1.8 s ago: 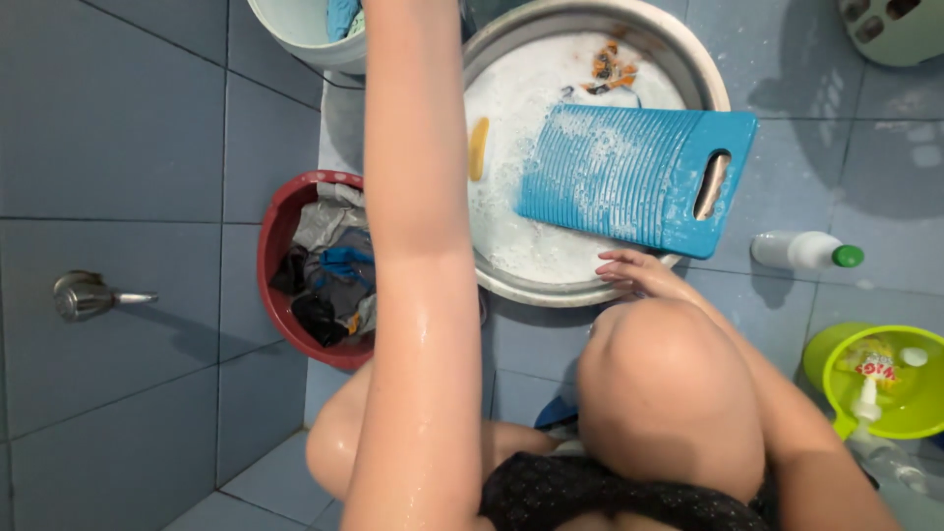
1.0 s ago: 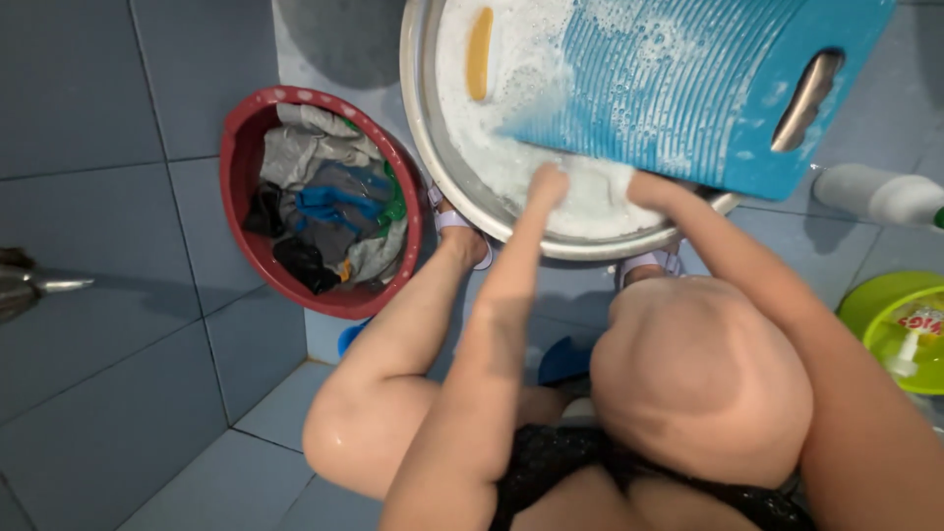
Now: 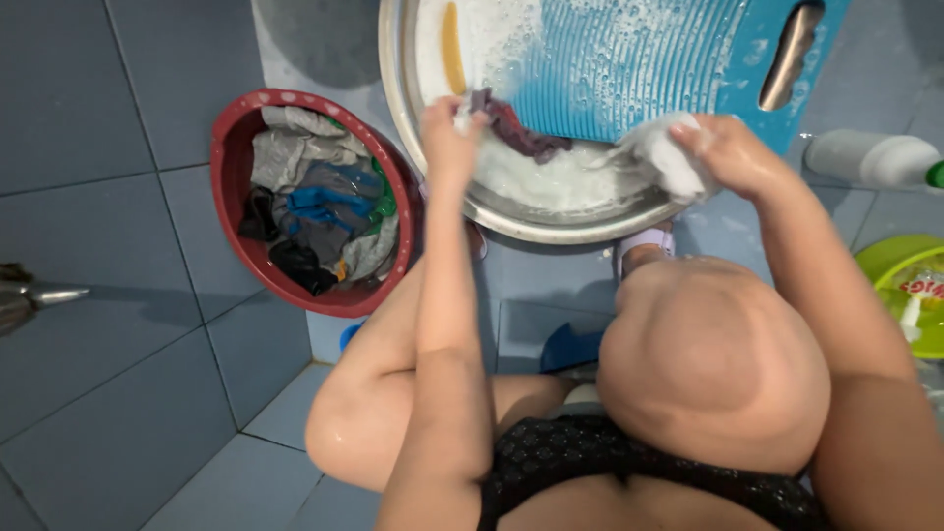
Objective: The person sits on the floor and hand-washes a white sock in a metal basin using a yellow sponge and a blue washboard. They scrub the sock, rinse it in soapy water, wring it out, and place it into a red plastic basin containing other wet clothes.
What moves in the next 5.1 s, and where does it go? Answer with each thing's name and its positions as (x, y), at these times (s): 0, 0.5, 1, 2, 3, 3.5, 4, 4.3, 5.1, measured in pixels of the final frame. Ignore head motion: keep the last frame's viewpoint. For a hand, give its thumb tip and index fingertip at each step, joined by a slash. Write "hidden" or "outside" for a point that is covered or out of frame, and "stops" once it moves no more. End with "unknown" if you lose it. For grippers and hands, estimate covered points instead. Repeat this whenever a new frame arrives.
white garment: (661, 155) (665, 153) (665, 68) (557, 138) (580, 188) (585, 161) (625, 173) (623, 142) (641, 132)
left hand: (487, 118)/(471, 111) (610, 169)/(607, 135) (575, 134)/(573, 109) (435, 164)/(436, 139) (560, 174)/(560, 174) (476, 163)/(480, 139) (520, 183)/(513, 172) (577, 125)/(595, 117) (597, 55)/(665, 58)
right hand: (676, 130)/(671, 144) (680, 141)/(655, 130) (637, 136)/(633, 123) (693, 111)/(676, 92) (594, 193)/(597, 183) (688, 133)/(700, 137) (770, 39)/(788, 47) (700, 26)/(701, 12) outside

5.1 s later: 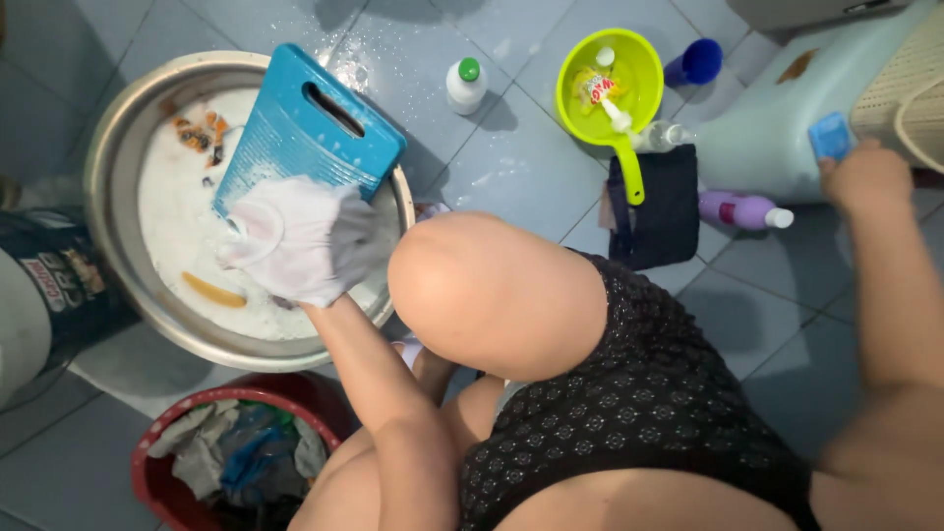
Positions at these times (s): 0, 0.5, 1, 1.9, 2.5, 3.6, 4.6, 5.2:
white garment: (298, 239) (311, 226) (321, 221) (367, 186) (383, 183) (339, 230) (327, 236) (327, 249)
blue soap bar: (830, 137) hidden hidden (294, 230) (299, 250) (343, 148) (301, 192) (285, 185)
left hand: (216, 241)/(247, 206) (245, 231)/(263, 192) (280, 233)/(293, 194) (320, 219)/(333, 183) (362, 211)/(372, 193) (293, 242)/(310, 202) (288, 252)/(302, 203) (277, 242)/(282, 206)

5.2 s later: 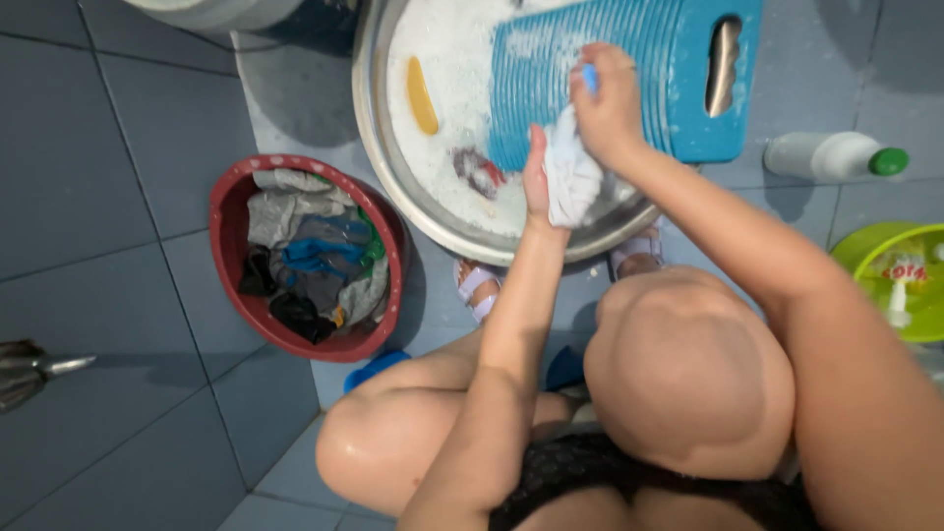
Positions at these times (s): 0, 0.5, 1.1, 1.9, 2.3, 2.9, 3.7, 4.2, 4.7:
white garment: (571, 170) (567, 175) (555, 167) (547, 186) (499, 205) (480, 207) (565, 180) (535, 194) (559, 187)
blue soap bar: (588, 78) (547, 110) (546, 76) (583, 169) (550, 206) (517, 184) (636, 127) (664, 172) (631, 134)
left hand: (534, 122)/(581, 99) (528, 127)/(564, 99) (518, 115)/(557, 83) (491, 146)/(490, 135) (474, 200)/(480, 184) (484, 222)/(465, 180) (431, 170)/(420, 157) (431, 167)/(430, 176) (482, 153)/(518, 151)
right hand: (572, 91)/(578, 66) (550, 126)/(541, 97) (546, 95)/(549, 65) (554, 200)/(552, 177) (513, 216)/(513, 201) (508, 185)/(512, 166) (608, 153)/(606, 145) (627, 150)/(614, 148) (617, 87)/(618, 65)

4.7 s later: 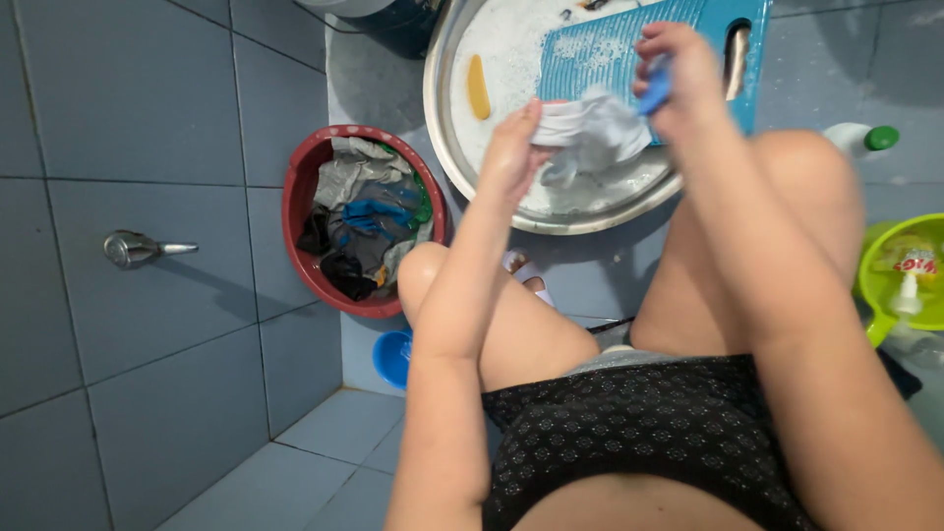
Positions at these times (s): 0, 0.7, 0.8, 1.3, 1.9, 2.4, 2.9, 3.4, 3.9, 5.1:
white garment: (593, 136) (558, 157) (572, 127) (606, 133) (595, 158) (620, 148) (583, 192) (565, 156) (539, 156) (611, 143)
blue soap bar: (656, 89) (564, 93) (618, 45) (549, 126) (504, 225) (537, 179) (585, 81) (658, 69) (576, 202) (676, 175)
left hand: (532, 100)/(560, 105) (551, 111)/(571, 103) (544, 107)/(570, 100) (523, 117)/(555, 118) (534, 168)/(552, 141) (552, 143)/(575, 113) (546, 145)/(566, 116) (526, 123)/(546, 86) (490, 120)/(502, 89) (600, 139)/(600, 127)
right hand: (647, 46)/(648, 31) (549, 91)/(562, 78) (593, 44)/(611, 32) (547, 131)/(553, 112) (513, 215)/(507, 205) (534, 172)/(541, 136) (554, 132)/(558, 90) (620, 91)/(629, 66) (563, 202)/(567, 180) (635, 120)/(630, 123)

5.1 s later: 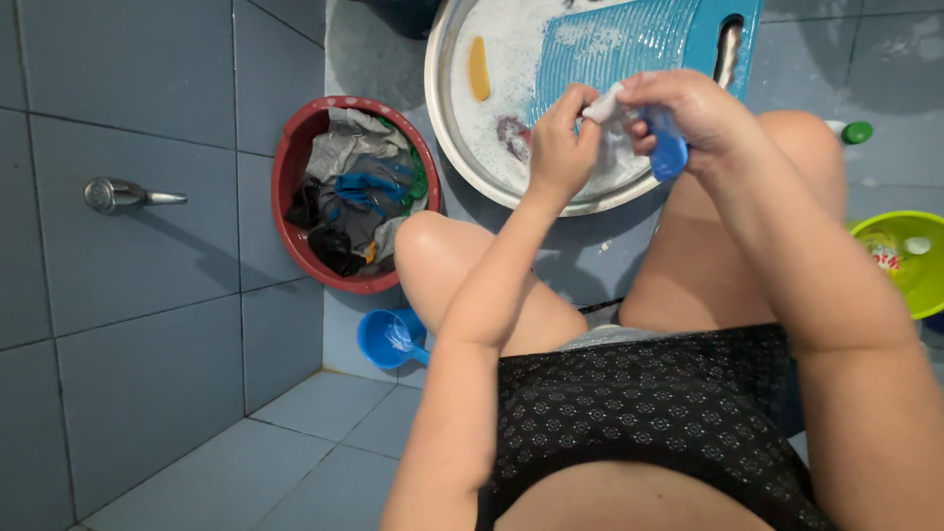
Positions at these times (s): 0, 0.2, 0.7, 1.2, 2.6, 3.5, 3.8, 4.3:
white garment: (605, 115) (606, 118) (608, 101) (567, 127) (616, 120) (586, 114) (579, 100) (610, 102)
blue soap bar: (665, 148) (668, 146) (723, 124) (681, 153) (555, 111) (648, 59) (561, 155) (552, 124)
left hand: (594, 111)/(595, 99) (582, 115)/(576, 96) (524, 112)/(537, 101) (482, 85)/(494, 75) (562, 114)/(598, 104) (540, 99)/(593, 82) (528, 93)/(578, 72) (538, 109)/(581, 88)
right hand: (629, 92)/(623, 96) (639, 84)/(636, 92) (725, 49)/(715, 60) (664, 96)/(651, 102) (549, 109)/(556, 90) (606, 69)/(621, 43) (549, 152)/(559, 138) (543, 115)/(548, 102)

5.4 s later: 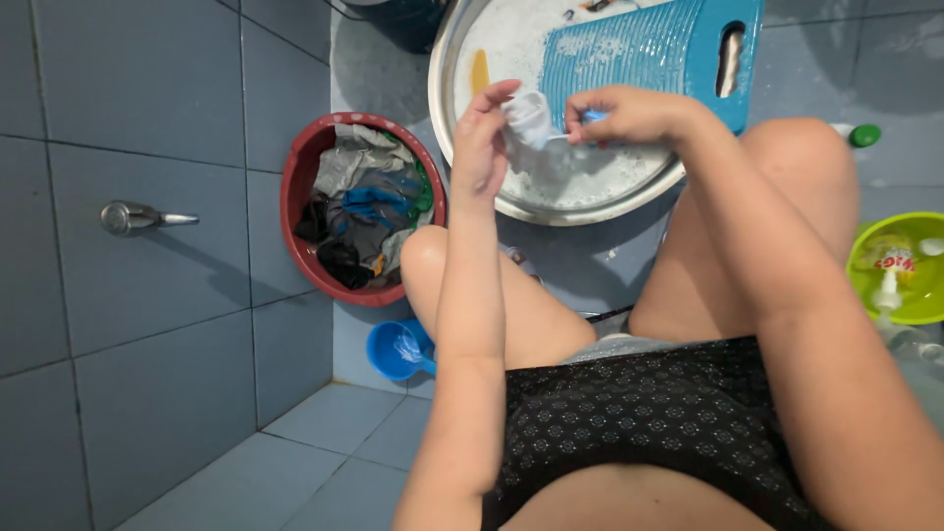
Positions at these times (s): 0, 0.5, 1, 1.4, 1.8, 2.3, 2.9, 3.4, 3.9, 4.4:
white garment: (531, 121) (516, 129) (555, 135) (567, 140) (560, 121) (548, 118) (596, 125) (536, 147) (551, 129) (566, 118)
blue soap bar: (593, 117) (557, 137) (606, 151) (611, 161) hidden hidden hidden (563, 152) (566, 123) (603, 93)
left hand: (506, 114)/(513, 86) (497, 112)/(496, 90) (500, 113)/(493, 102) (566, 144)/(541, 115) (560, 132)/(566, 130) (532, 95)/(551, 80) (576, 132)/(586, 132) (562, 121)/(576, 109) (557, 117)/(573, 95) (537, 106)/(580, 89)
right hand: (573, 145)/(577, 139) (537, 154)/(541, 138) (563, 121)/(550, 122) (573, 108)/(556, 107) (546, 149)/(537, 137) (551, 183)/(555, 150) (566, 154)/(567, 141) (559, 135)/(559, 115) (562, 135)/(558, 113) (586, 99)/(596, 75)

